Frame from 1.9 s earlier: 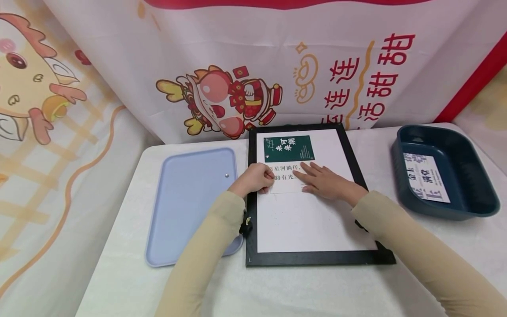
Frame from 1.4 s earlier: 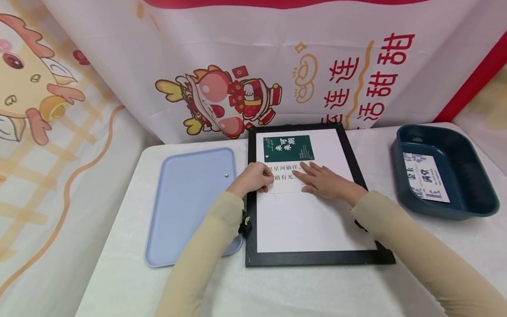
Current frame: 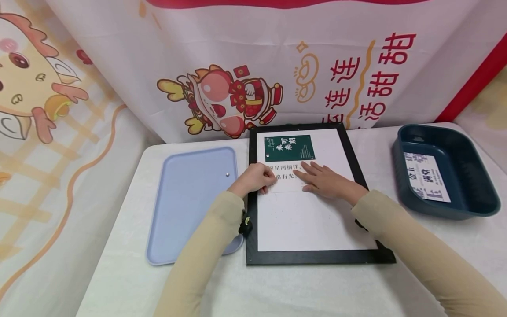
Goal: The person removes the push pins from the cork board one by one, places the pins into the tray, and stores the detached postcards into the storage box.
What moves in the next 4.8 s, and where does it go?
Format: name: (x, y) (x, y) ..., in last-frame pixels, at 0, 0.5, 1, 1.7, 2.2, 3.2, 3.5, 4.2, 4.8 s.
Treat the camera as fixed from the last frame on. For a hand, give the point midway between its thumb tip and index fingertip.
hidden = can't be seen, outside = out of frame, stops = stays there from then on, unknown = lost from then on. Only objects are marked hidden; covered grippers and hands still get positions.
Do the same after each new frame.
silver push pin: hidden hidden (257, 165) (223, 170) (225, 173) hidden hidden hidden hidden
left hand: (272, 182) (270, 178) (254, 164) (219, 171) (220, 172) (250, 159) (255, 165) stops

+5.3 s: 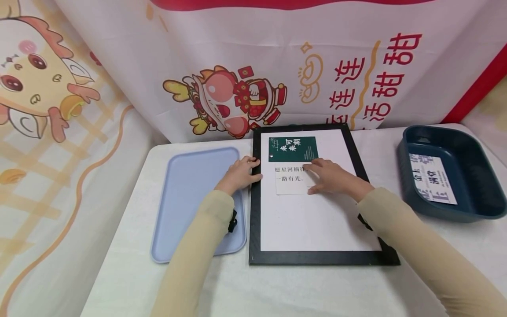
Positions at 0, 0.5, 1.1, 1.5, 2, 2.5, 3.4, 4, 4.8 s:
white postcard with black Chinese text: (298, 179) (298, 178) (299, 176) (300, 176) (313, 166) (349, 147) (442, 152) (436, 166) (432, 172)
right hand: (301, 179) (300, 179) (298, 178) (299, 178) (312, 166) (348, 141) (447, 136) (437, 160) unknown

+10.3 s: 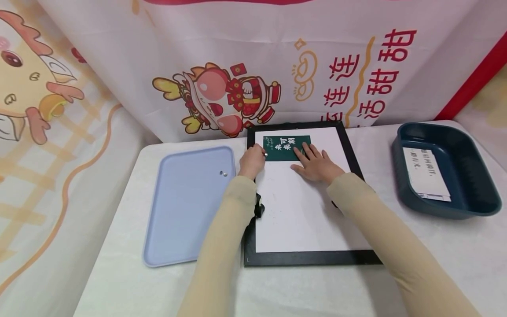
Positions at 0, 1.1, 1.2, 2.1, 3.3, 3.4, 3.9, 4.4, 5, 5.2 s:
silver push pin: (266, 155) (266, 155) (266, 155) hidden hidden hidden hidden hidden (253, 152) (245, 155)
left hand: (261, 155) (263, 153) (262, 153) (263, 156) (260, 156) (259, 156) (263, 157) (261, 157) (250, 150) (237, 152)

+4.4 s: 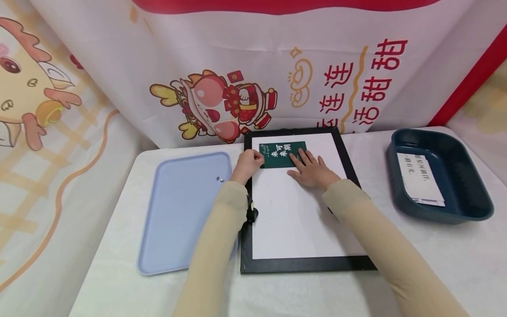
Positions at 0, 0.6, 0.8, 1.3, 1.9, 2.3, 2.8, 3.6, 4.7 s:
silver push pin: hidden (249, 156) (241, 159) (222, 167) (223, 170) hidden hidden hidden hidden
left hand: (257, 162) (247, 155) (234, 157) (217, 167) (219, 169) (221, 160) (247, 161) (250, 164) (250, 164)

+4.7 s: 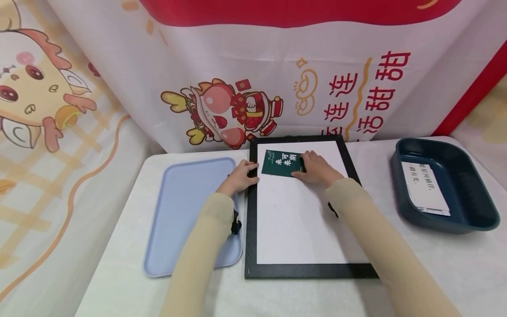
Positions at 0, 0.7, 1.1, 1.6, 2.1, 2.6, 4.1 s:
dark green postcard: (286, 164) (293, 168) (295, 167) (298, 168) (314, 155) (343, 146) (429, 175)
right hand: (293, 164) (297, 165) (300, 160) (299, 165) (322, 151) (354, 141) (447, 177)

